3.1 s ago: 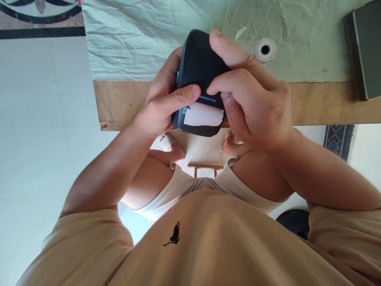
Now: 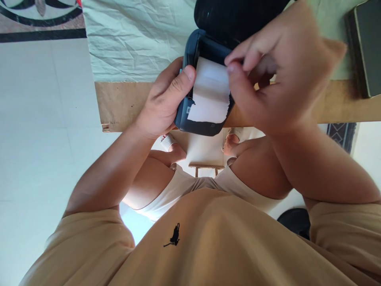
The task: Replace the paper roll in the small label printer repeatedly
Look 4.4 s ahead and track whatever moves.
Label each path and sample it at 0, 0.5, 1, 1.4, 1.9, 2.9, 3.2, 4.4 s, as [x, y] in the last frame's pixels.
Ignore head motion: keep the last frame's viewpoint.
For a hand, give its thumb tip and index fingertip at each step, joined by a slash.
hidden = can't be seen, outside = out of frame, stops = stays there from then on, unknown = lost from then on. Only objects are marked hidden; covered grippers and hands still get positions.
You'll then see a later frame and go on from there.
white paper roll with wide black core: [212, 79] [221, 71] [321, 27] [317, 36] [304, 35] stops
white paper roll with narrow core: [259, 58] [259, 58] [259, 58] [259, 58] [259, 58] [260, 70] [259, 71] [226, 59]
left hand: [187, 38]/[209, 78] [181, 47]/[207, 70] [187, 51]/[211, 62] [189, 52]/[213, 59] [188, 50]/[212, 61] [191, 52]/[215, 60] [191, 52]/[214, 60] [196, 53]/[215, 61]
right hand: [241, 68]/[238, 73] [215, 102]/[220, 69] [324, 17]/[311, 31] [291, 50]/[306, 24] unknown

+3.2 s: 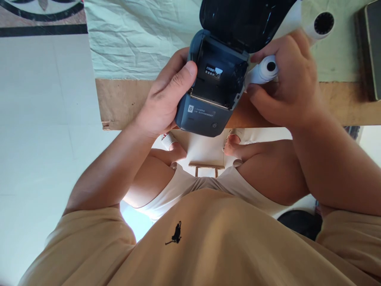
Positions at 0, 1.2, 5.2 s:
white paper roll with narrow core: [263, 71] [230, 58] [215, 85]
left hand: [194, 49]/[218, 58] [199, 50]/[219, 59] [203, 101]/[195, 1]
right hand: [256, 90]/[252, 64] [231, 70]/[231, 45] unknown

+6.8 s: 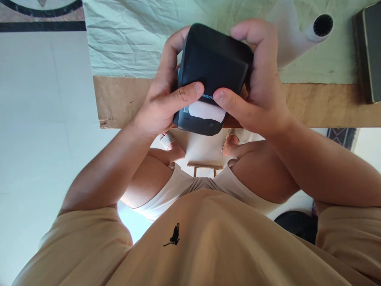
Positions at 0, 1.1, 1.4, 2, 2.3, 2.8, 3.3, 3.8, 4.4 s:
small dark label printer: [211, 79] [213, 75] [216, 71] [213, 76] stops
left hand: [195, 73]/[202, 38] [205, 71]/[214, 38] [197, 46]/[217, 27] [178, 39]/[208, 56] [162, 39]/[216, 40] [185, 60]/[202, 64] [182, 40]/[204, 60] [176, 46]/[211, 52] [173, 59]/[187, 30]
right hand: [217, 100]/[227, 44] [220, 100]/[228, 44] [223, 102]/[230, 42] [219, 98]/[232, 37] [220, 98]/[229, 46] [219, 104]/[229, 43] [213, 112]/[230, 43] [210, 111]/[233, 40] [219, 102]/[233, 53]

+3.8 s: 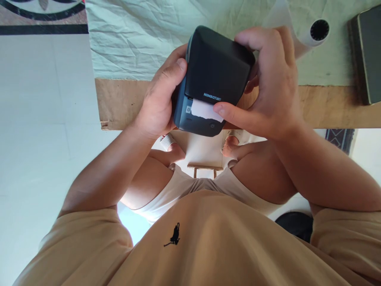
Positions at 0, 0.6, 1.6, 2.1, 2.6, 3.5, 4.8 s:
white paper roll with narrow core: hidden hidden [212, 94] [214, 80] [215, 83] stops
left hand: [177, 51]/[211, 56] [174, 63]/[188, 35] [183, 50]/[211, 64] [182, 48]/[220, 55] [171, 28]/[217, 59] [191, 59]/[209, 61] [190, 53]/[205, 61]
right hand: [211, 113]/[233, 44] [219, 104]/[233, 57] [235, 95]/[241, 85] unknown

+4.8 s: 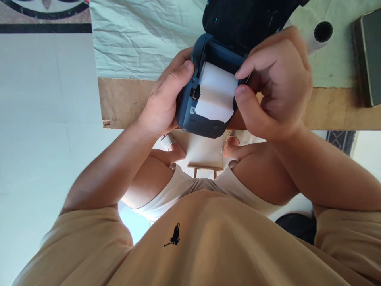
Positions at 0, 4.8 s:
white paper roll with narrow core: [218, 83] [268, 58]
left hand: [195, 53]/[209, 61] [195, 58]/[222, 58]
right hand: [238, 95]/[236, 83] [250, 79]/[260, 53]

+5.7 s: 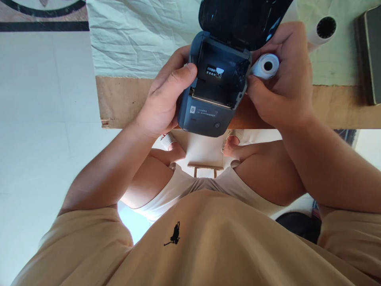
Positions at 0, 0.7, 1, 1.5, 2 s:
right hand: [255, 83]/[261, 62] [254, 79]/[251, 61] [253, 78]/[250, 61] [258, 81]/[258, 56] [318, 38]/[324, 2]

